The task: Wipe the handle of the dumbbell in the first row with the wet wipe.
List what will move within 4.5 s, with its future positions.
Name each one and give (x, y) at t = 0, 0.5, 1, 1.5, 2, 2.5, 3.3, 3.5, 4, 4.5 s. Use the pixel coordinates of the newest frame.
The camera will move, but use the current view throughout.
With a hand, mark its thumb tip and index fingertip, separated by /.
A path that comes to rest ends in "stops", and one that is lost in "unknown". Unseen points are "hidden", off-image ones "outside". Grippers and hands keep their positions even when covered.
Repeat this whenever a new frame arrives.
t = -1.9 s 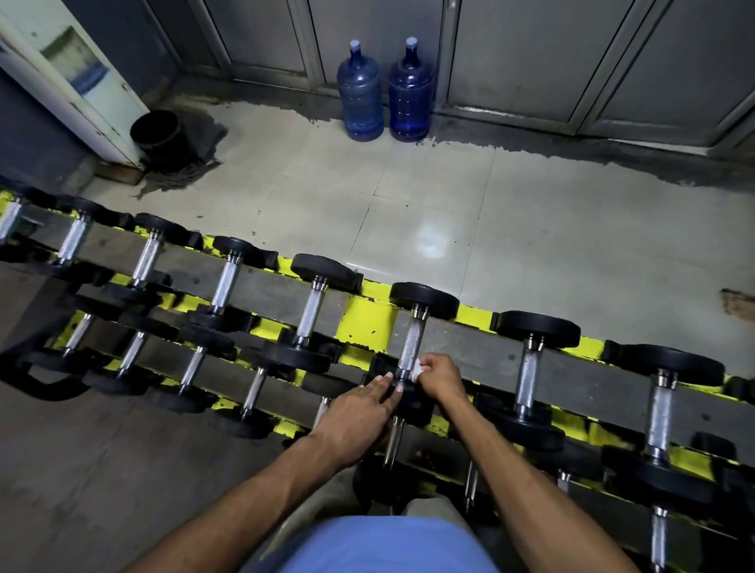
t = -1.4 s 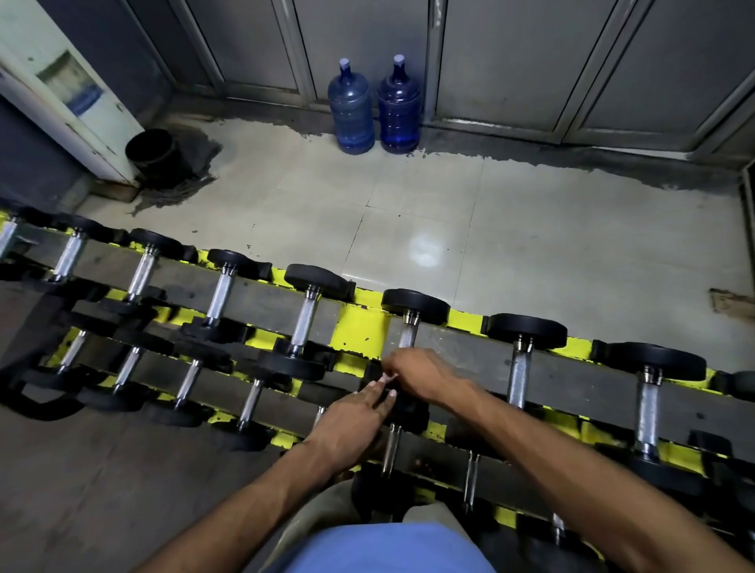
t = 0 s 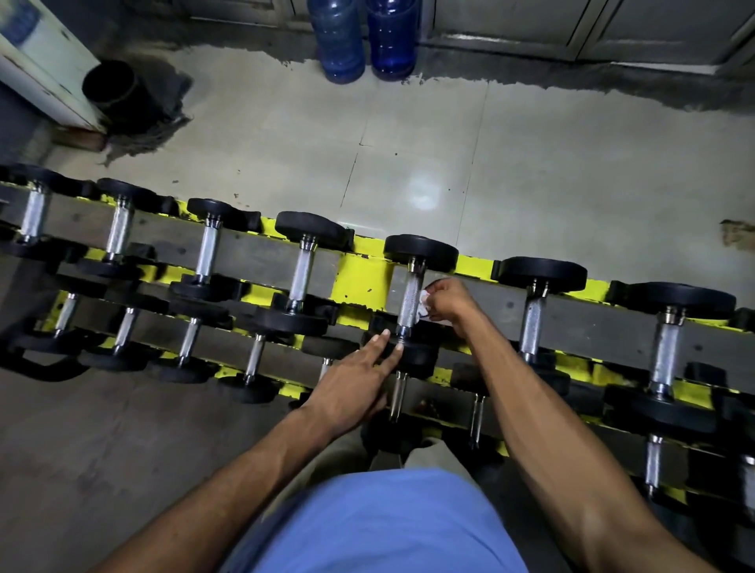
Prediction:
white wet wipe: (423, 304) (408, 300) (393, 297) (392, 324) (414, 328) (403, 272) (395, 313) (400, 277) hidden hidden
left hand: (386, 387)/(402, 337) (381, 383)/(402, 334) (380, 385)/(399, 335) (375, 393)/(393, 338) (386, 393)/(394, 341) (375, 389)/(397, 338) (365, 392)/(396, 340) (368, 392)/(394, 338) stops
right hand: (428, 306)/(423, 304) (426, 276)/(427, 270) (401, 307)/(398, 301) (396, 316)/(391, 327) (422, 333)/(418, 331) (421, 274)/(407, 266) (398, 314)/(398, 313) (404, 294)/(402, 289) (393, 323)/(393, 323) (417, 330)/(403, 329)

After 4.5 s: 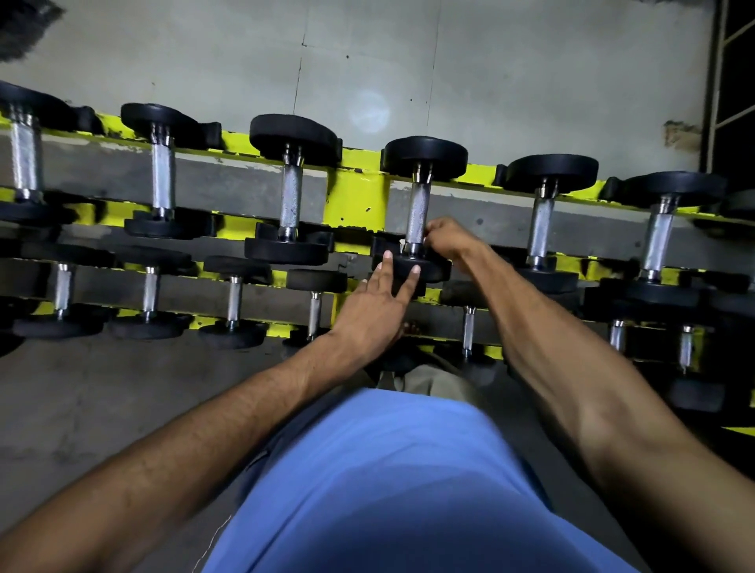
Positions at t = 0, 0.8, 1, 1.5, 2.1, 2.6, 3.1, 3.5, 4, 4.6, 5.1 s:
white wet wipe: hidden (520, 217) (524, 237) (537, 226) (538, 260) (544, 226) (521, 211) (548, 204) (528, 217) (535, 239) (541, 256)
left hand: (395, 315)/(414, 259) (482, 312)/(500, 262) (522, 325)/(543, 274) (547, 335)/(551, 281) (557, 328)/(567, 277) (549, 329)/(566, 280) (546, 330)/(568, 278) (546, 329)/(567, 277) (548, 331)/(561, 278) (552, 330)/(560, 279) (541, 332)/(559, 281)
right hand: (427, 248)/(412, 248) (530, 225)/(521, 220) (542, 251)/(526, 243) (550, 232)/(534, 232) (540, 260)/(538, 254) (543, 211)/(535, 204) (543, 206)/(539, 198) (556, 216)/(550, 202) (541, 222)/(533, 219) (534, 258)/(526, 260) (547, 262)/(548, 257)

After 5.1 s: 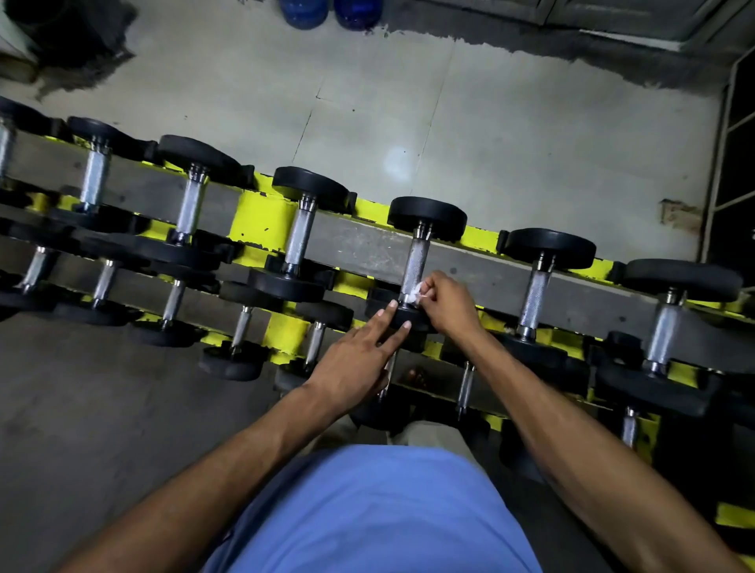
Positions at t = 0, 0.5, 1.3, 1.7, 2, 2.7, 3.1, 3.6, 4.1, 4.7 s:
white wet wipe: (416, 292) (406, 236) (409, 266) (411, 282) (412, 294) (424, 280) (421, 254) (396, 297) (406, 295) (419, 292)
right hand: (423, 299)/(423, 294) (435, 236)/(415, 229) (404, 266)/(404, 264) (404, 292)/(405, 297) (418, 296)/(421, 291) (422, 284)/(412, 285) (426, 258)/(426, 257) (403, 286)/(405, 286) (394, 293)/(401, 296) (427, 296)/(425, 295)

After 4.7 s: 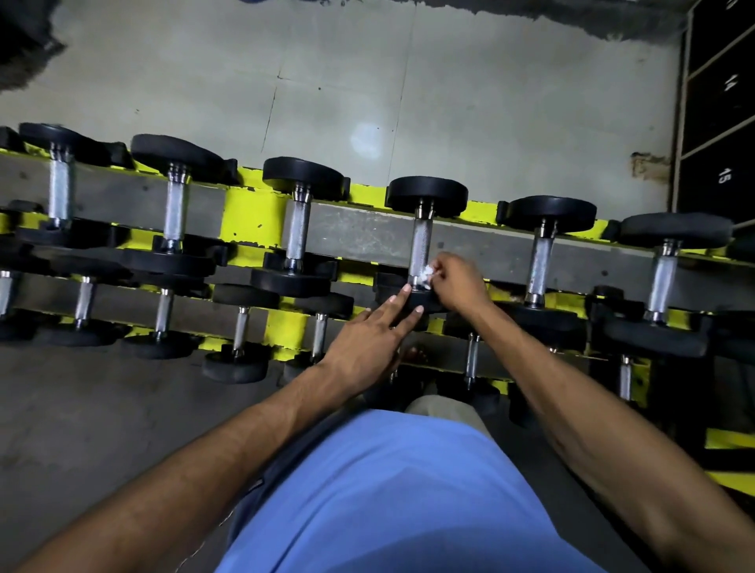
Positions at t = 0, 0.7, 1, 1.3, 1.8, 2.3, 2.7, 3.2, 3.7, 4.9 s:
white wet wipe: (426, 274) (433, 225) (413, 222) (403, 279) (417, 274) (429, 268) (406, 241) (422, 243) (402, 230) (530, 300)
left hand: (401, 345)/(421, 299) (388, 342)/(421, 299) (390, 343)/(422, 299) (389, 346)/(420, 300) (392, 347)/(420, 300) (396, 349)/(421, 300) (388, 348)/(418, 302) (389, 343)/(422, 301) (388, 344)/(420, 300) (536, 361)/(558, 315)
right hand: (434, 277)/(432, 276) (436, 222)/(440, 218) (428, 243)/(415, 225) (410, 270)/(415, 271) (407, 275)/(411, 280) (428, 275)/(420, 276) (430, 243)/(412, 242) (424, 242)/(432, 240) (413, 243)/(414, 241) (540, 297)/(536, 296)

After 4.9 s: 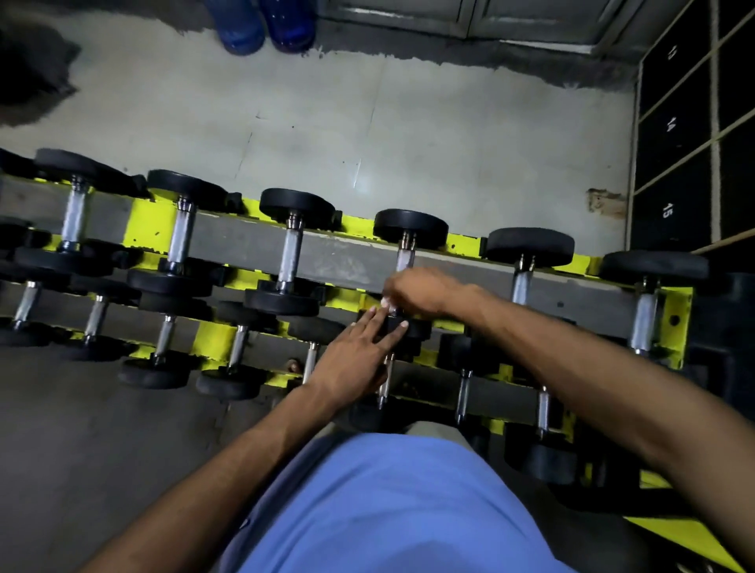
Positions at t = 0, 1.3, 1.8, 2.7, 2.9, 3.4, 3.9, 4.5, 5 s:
white wet wipe: (387, 304) (391, 248) (390, 244) (392, 274) (398, 256) (385, 302) (411, 298) (410, 253) (382, 275)
left hand: (384, 362)/(405, 317) (378, 365)/(405, 319) (373, 359)/(405, 316) (376, 365)/(402, 318) (372, 363)/(404, 318) (375, 358)/(402, 315) (375, 365)/(402, 318) (367, 364)/(403, 319) (367, 366)/(400, 320)
right hand: (395, 300)/(395, 300) (417, 252)/(401, 246) (417, 246)/(399, 237) (399, 283)/(386, 273) (408, 257)/(399, 254) (393, 295)/(393, 306) (413, 305)/(406, 304) (413, 252)/(417, 255) (392, 283)/(392, 282)

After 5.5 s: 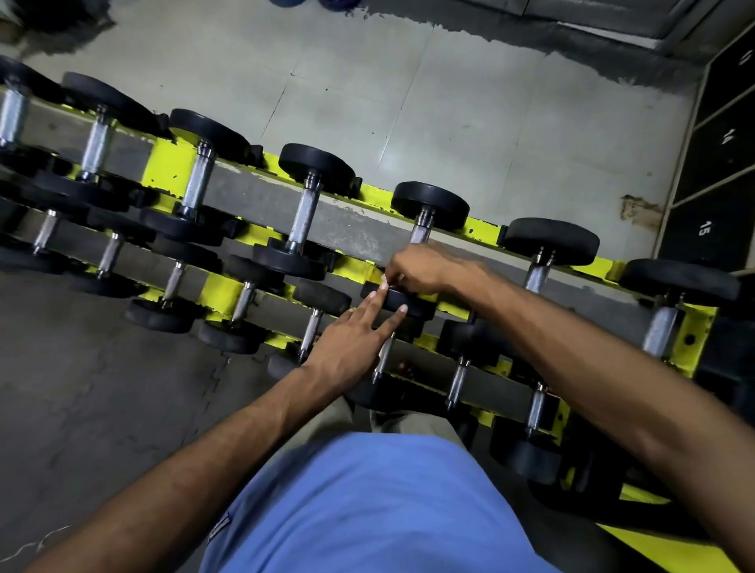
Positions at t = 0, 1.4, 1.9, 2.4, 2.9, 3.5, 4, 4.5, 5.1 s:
white wet wipe: (385, 280) (411, 222) (407, 232) (389, 271) (421, 275) (407, 226) (411, 281) (399, 248) (388, 279)
right hand: (404, 282)/(400, 287) (432, 230)/(421, 219) (420, 243)/(414, 225) (395, 273)/(398, 273) (422, 284)/(411, 279) (432, 235)/(414, 227) (412, 281)/(414, 283) (408, 260)/(407, 259) (398, 276)/(398, 276)

